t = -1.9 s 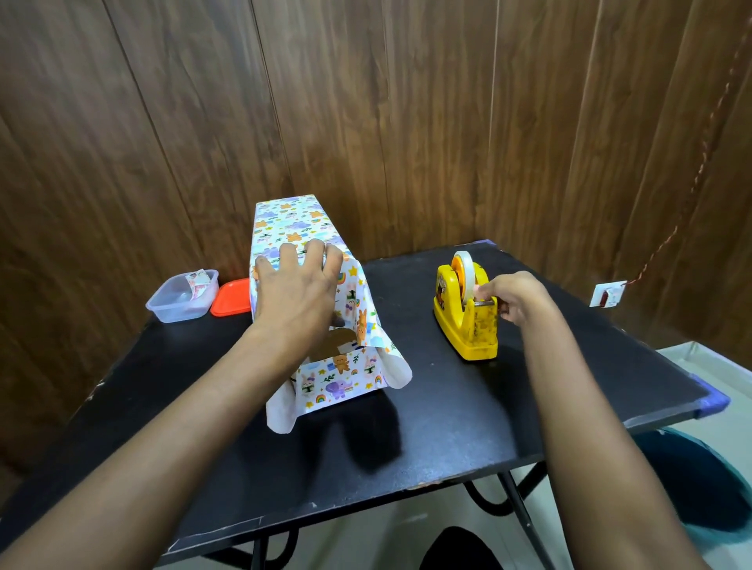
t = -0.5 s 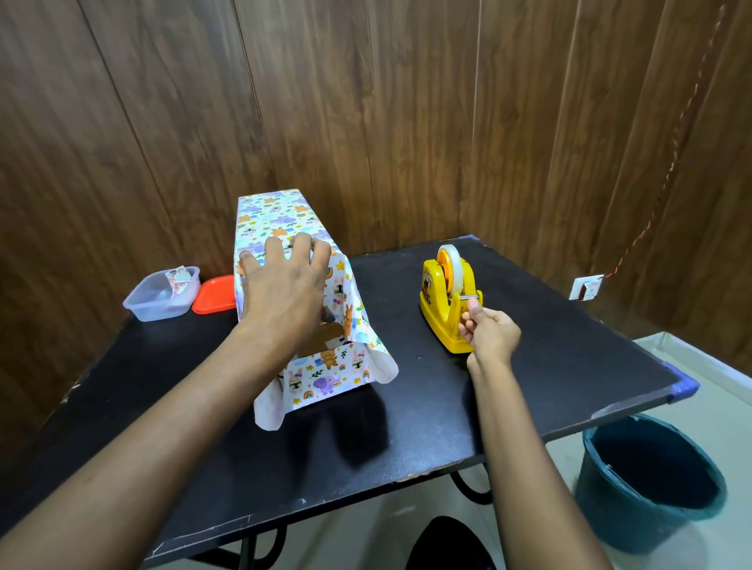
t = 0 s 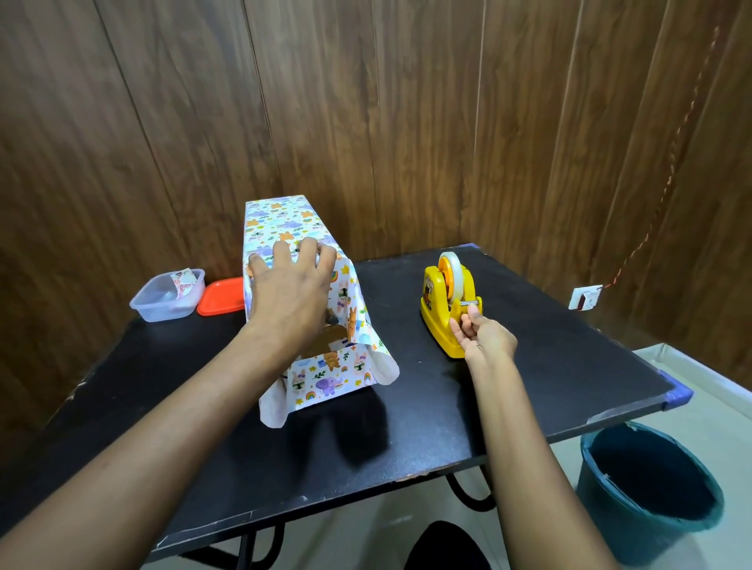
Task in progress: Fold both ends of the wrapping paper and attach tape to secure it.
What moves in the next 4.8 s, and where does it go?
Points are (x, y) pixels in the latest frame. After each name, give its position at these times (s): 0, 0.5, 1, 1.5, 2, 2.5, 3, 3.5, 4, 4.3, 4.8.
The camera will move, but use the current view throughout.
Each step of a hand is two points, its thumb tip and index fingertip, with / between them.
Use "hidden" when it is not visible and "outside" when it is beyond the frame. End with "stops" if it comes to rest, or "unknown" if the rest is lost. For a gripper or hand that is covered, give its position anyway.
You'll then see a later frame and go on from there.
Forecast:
piece of clear tape: hidden hidden (470, 319) (402, 280) (289, 341) (279, 339) (283, 339) (283, 348) (283, 355) (285, 372) hidden
left hand: (329, 305)/(326, 242) (332, 305)/(326, 240) (334, 306)/(326, 241) (308, 299)/(294, 233) (272, 304)/(261, 244) (263, 299)/(261, 250) (263, 302)/(261, 252) (272, 305)/(264, 255) (277, 305)/(264, 257) (282, 302)/(267, 254) (292, 281)/(269, 241)
right hand: (466, 309)/(466, 314) (471, 303)/(468, 315) (464, 321)/(461, 322) (400, 289)/(401, 289) (294, 346)/(292, 352) (277, 338)/(277, 348) (282, 333)/(297, 345) (288, 341)/(303, 360) (295, 347)/(307, 371) (289, 367)/(293, 375) (300, 300)/(303, 325)

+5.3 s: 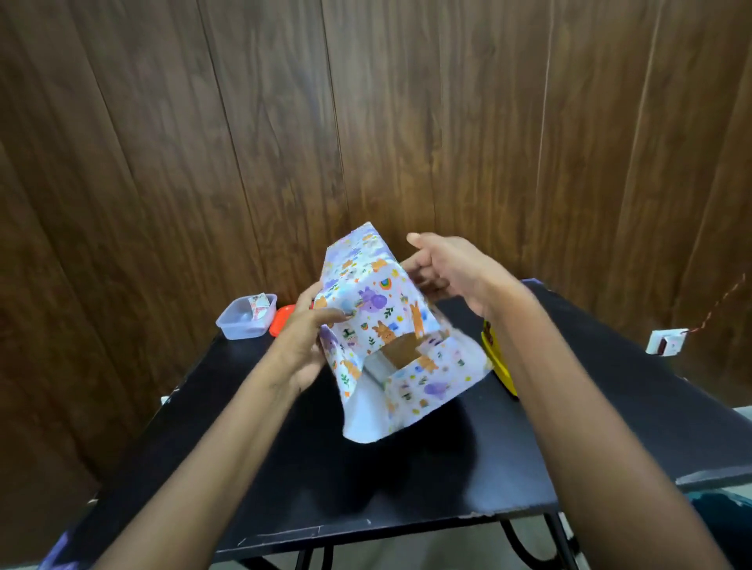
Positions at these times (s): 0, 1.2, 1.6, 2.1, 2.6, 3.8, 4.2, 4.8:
box wrapped in patterned gift paper: (382, 317) (408, 344) (411, 333) (382, 333) stops
left hand: (354, 318)/(342, 285) (347, 363)/(355, 368) (358, 351)/(362, 354) (319, 363)/(329, 367) (309, 368)/(312, 348) (314, 365)/(325, 352) (310, 364)/(325, 350) (338, 349)/(343, 357)
right hand: (407, 238)/(395, 279) (466, 341)/(460, 357) (475, 335)/(466, 341) (445, 335)/(435, 349) (378, 330)/(395, 349) (325, 344)/(328, 342) (326, 343)/(326, 342) (444, 330)/(436, 360)

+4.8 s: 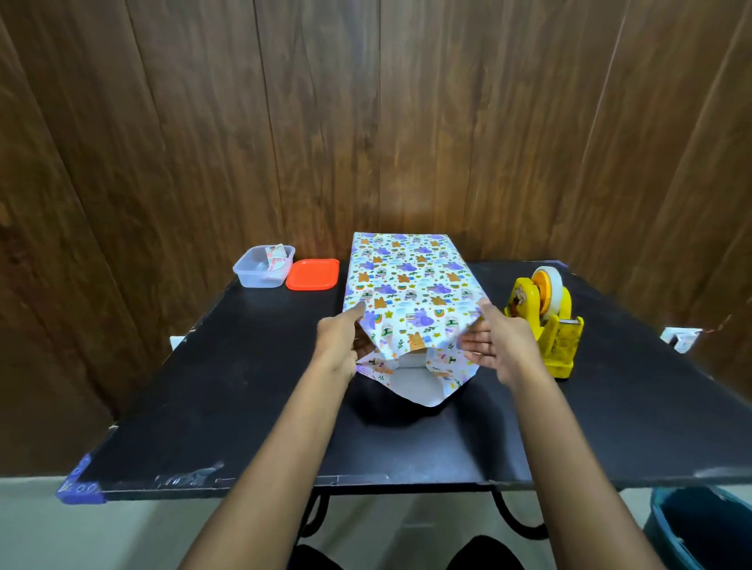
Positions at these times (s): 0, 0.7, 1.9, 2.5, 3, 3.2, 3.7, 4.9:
left hand: (366, 308)/(371, 316) (375, 319)/(381, 315) (358, 314)/(364, 321) (347, 308)/(353, 314) (365, 316)/(359, 317) (372, 322)/(365, 320) (375, 338)/(374, 342) (374, 334)/(378, 341)
right hand: (478, 301)/(466, 330) (462, 308)/(456, 316) (484, 303)/(479, 311) (482, 303)/(474, 314) (470, 311)/(466, 320) (458, 318)/(453, 323) (443, 334)/(443, 337) (435, 333)/(440, 350)

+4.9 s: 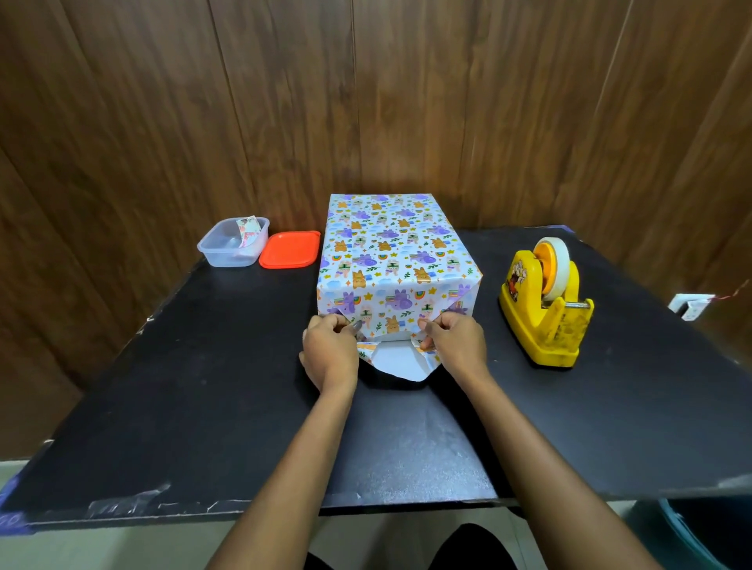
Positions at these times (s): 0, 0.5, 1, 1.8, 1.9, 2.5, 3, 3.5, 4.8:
piece of clear tape: hidden hidden hidden hidden hidden hidden hidden (576, 311) (426, 312)
left hand: (350, 322)/(354, 330) (358, 317)/(373, 252) (363, 328)/(386, 258) (355, 339)/(369, 278) (354, 339)/(368, 279) (350, 343)/(365, 283) (352, 340)/(366, 280) (353, 341)/(367, 279) (357, 333)/(368, 276)
right hand: (421, 318)/(425, 338) (420, 312)/(424, 330) (421, 313)/(428, 331) (424, 320)/(441, 329) (444, 295)/(457, 313) (558, 283)/(561, 285) (569, 298)/(563, 324) (575, 316)/(556, 331) (426, 308)/(426, 310)

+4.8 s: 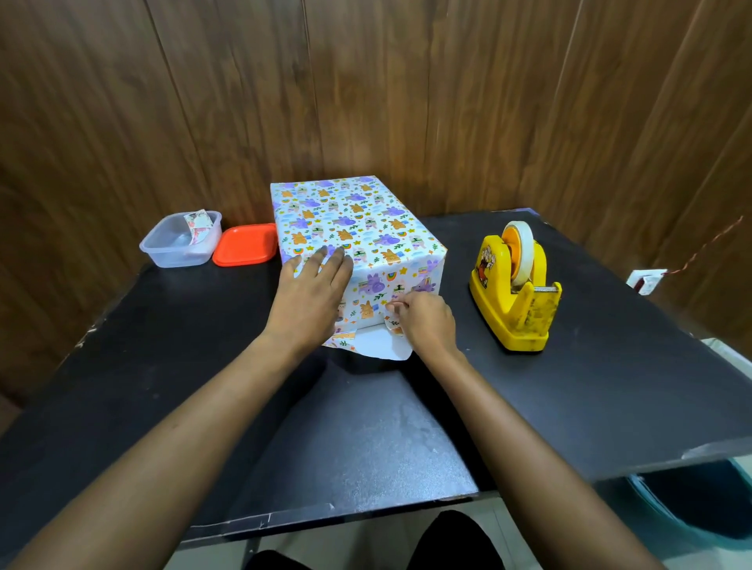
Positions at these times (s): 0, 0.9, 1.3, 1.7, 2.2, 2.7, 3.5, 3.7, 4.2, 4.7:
piece of clear tape: hidden hidden hidden hidden hidden hidden (542, 295) (537, 306) (339, 302) (327, 310)
left hand: (325, 330)/(333, 269) (351, 324)/(339, 274) (343, 313)/(345, 266) (334, 301)/(346, 259) (352, 302)/(351, 251) (323, 311)/(335, 258) (322, 304)/(336, 255) (323, 303)/(337, 255) (316, 299)/(329, 251) (311, 295)/(330, 249)
right hand: (396, 299)/(396, 302) (399, 302)/(417, 310) (434, 282)/(442, 300) (530, 276)/(547, 275) (542, 285)/(549, 299) (538, 286)/(535, 308) (543, 291)/(534, 311) (532, 307)/(526, 322) (338, 300)/(344, 315) (329, 319)/(334, 324)

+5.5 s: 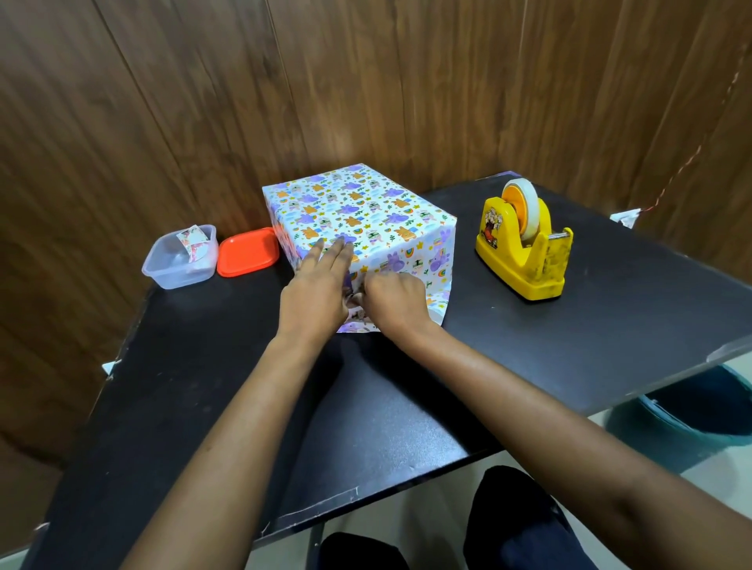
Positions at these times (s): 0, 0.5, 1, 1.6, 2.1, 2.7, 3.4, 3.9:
box wrapped in patterned gift paper: (357, 237) (357, 237) (359, 240) (404, 212) (387, 243) (370, 254) (371, 249) (372, 248)
left hand: (337, 283)/(346, 234) (342, 283)/(347, 234) (349, 262)/(328, 231) (379, 298)/(381, 271) (349, 312)/(370, 299) (332, 272)/(351, 305) (343, 281)/(346, 275) (372, 272)/(365, 263)
right hand: (354, 288)/(369, 279) (377, 288)/(398, 291) (451, 232)/(454, 256) (437, 124)/(417, 117) (363, 257)/(353, 257) (460, 240)/(460, 283) (438, 237)/(443, 259) (443, 314)/(467, 238)

